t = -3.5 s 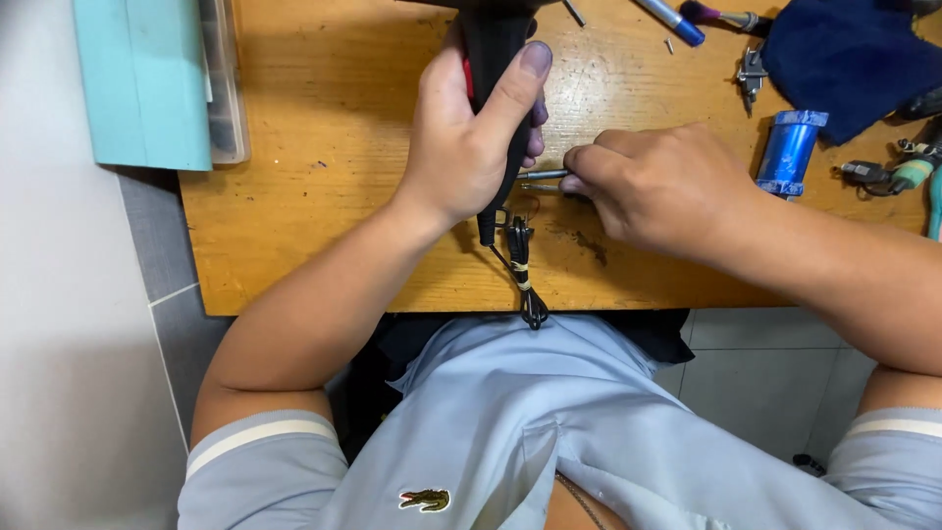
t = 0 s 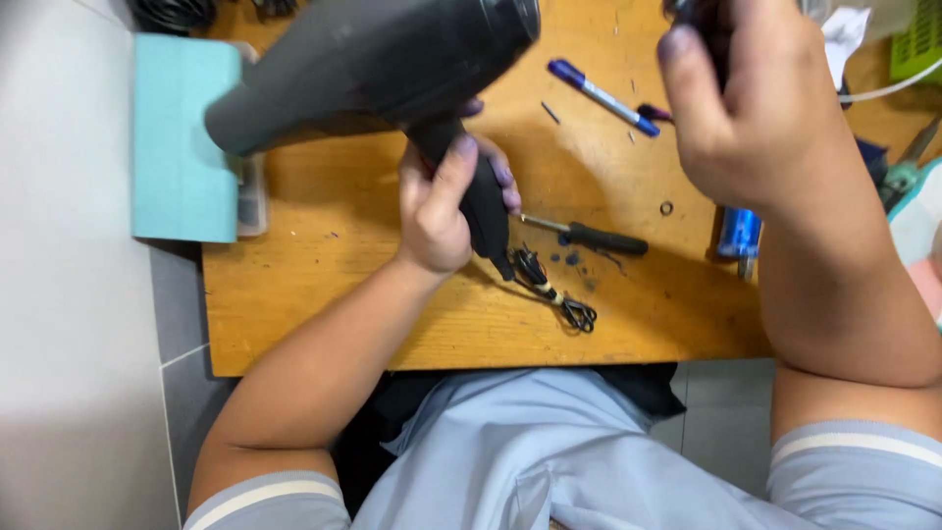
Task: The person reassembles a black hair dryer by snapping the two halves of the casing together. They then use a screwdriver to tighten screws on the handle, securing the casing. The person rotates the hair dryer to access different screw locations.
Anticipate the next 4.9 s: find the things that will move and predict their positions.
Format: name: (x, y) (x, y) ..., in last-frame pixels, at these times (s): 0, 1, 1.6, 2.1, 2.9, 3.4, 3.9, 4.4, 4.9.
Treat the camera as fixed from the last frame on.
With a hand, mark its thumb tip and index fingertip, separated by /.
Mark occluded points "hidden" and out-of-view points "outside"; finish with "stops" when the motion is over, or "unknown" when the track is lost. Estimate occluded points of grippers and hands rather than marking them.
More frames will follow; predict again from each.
black hair dryer: (427, 110) (458, 162) (492, 193) (495, 200) (503, 195) (514, 204) (520, 216) (510, 213) (529, 225)
slim dark gray precision screwdriver: (706, 26) (645, 144) (626, 161) (633, 168) (595, 237) (588, 245) (587, 255) (576, 252) (584, 270)
left hand: (466, 139)/(475, 110) (449, 131)/(472, 146) (480, 150)/(502, 179) (486, 159)/(512, 190) (501, 155)/(524, 175) (523, 165)/(530, 186) (537, 177)/(541, 188) (523, 171)/(526, 198) (546, 181)/(543, 206)
right hand: (665, 95)/(663, 56) (633, 145)/(643, 132) (637, 166)/(638, 145) (629, 169)/(636, 152) (602, 232)/(599, 222) (599, 241)/(591, 236) (602, 251)/(597, 264) (577, 253)/(581, 248) (589, 271)/(578, 290)

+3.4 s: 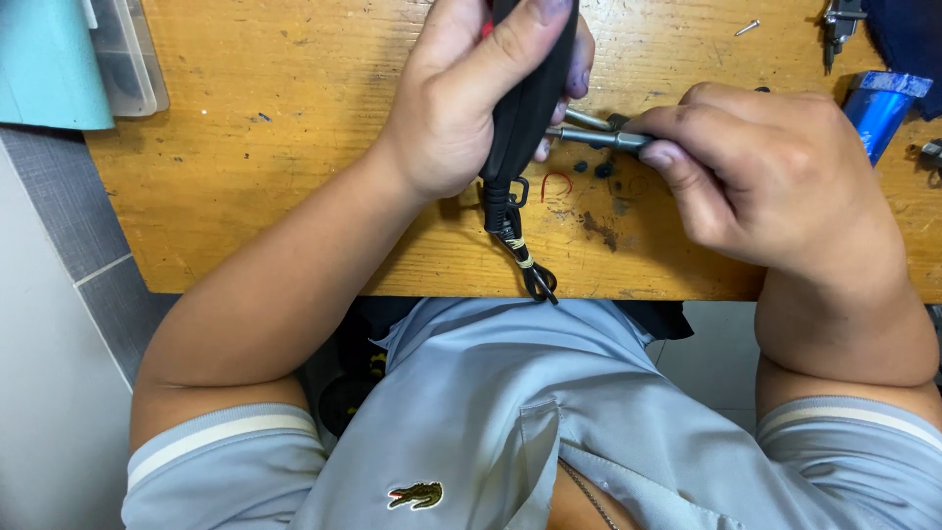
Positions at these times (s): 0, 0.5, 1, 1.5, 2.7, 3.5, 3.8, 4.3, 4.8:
black hair dryer: (533, 81) (540, 106) (523, 98) (554, 124) (520, 95) (542, 2) outside outside outside
slim dark gray precision screwdriver: (636, 143) (630, 157) (617, 155) (622, 181) (617, 150) (610, 153) (611, 150) (747, 44) outside
left hand: (556, 3)/(564, 45) (581, 32)/(583, 51) (556, 16)/(554, 70) (597, 43)/(581, 86) (554, 10)/(555, 91) (574, 48)/(561, 13) (581, 45)/outside (558, 14)/outside (551, 9)/outside
right hand: (654, 139)/(642, 130) (653, 154)/(642, 170) (618, 159)/(624, 150) (631, 187)/(609, 206) (610, 149)/(624, 136) (613, 161)/(616, 145) (609, 157)/(619, 142) (709, 64)/(764, 49) (761, 12)/outside

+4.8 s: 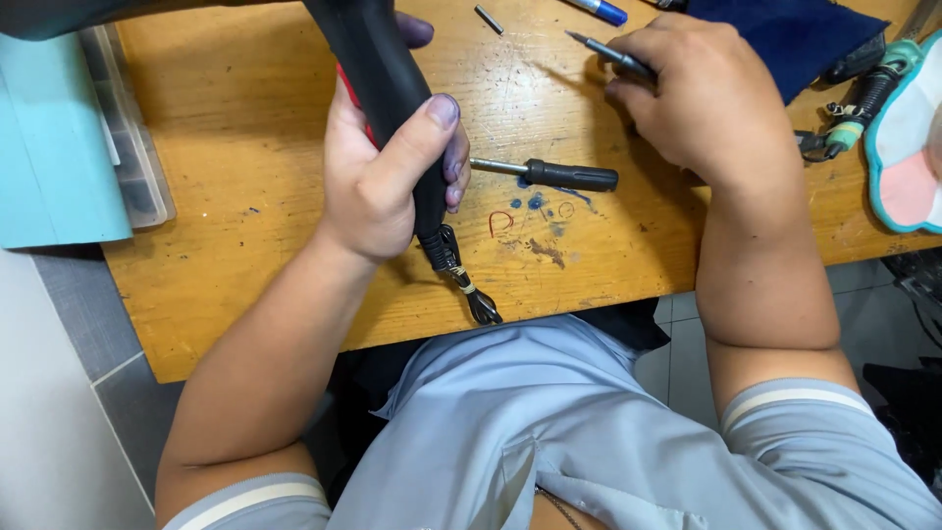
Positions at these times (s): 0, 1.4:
black hair dryer: (371, 59) (409, 4)
slim dark gray precision screwdriver: (630, 63) (557, 95)
left hand: (449, 104)/(427, 42) (510, 140)/(475, 86)
right hand: (618, 79)/(618, 49) (532, 123)/(539, 85)

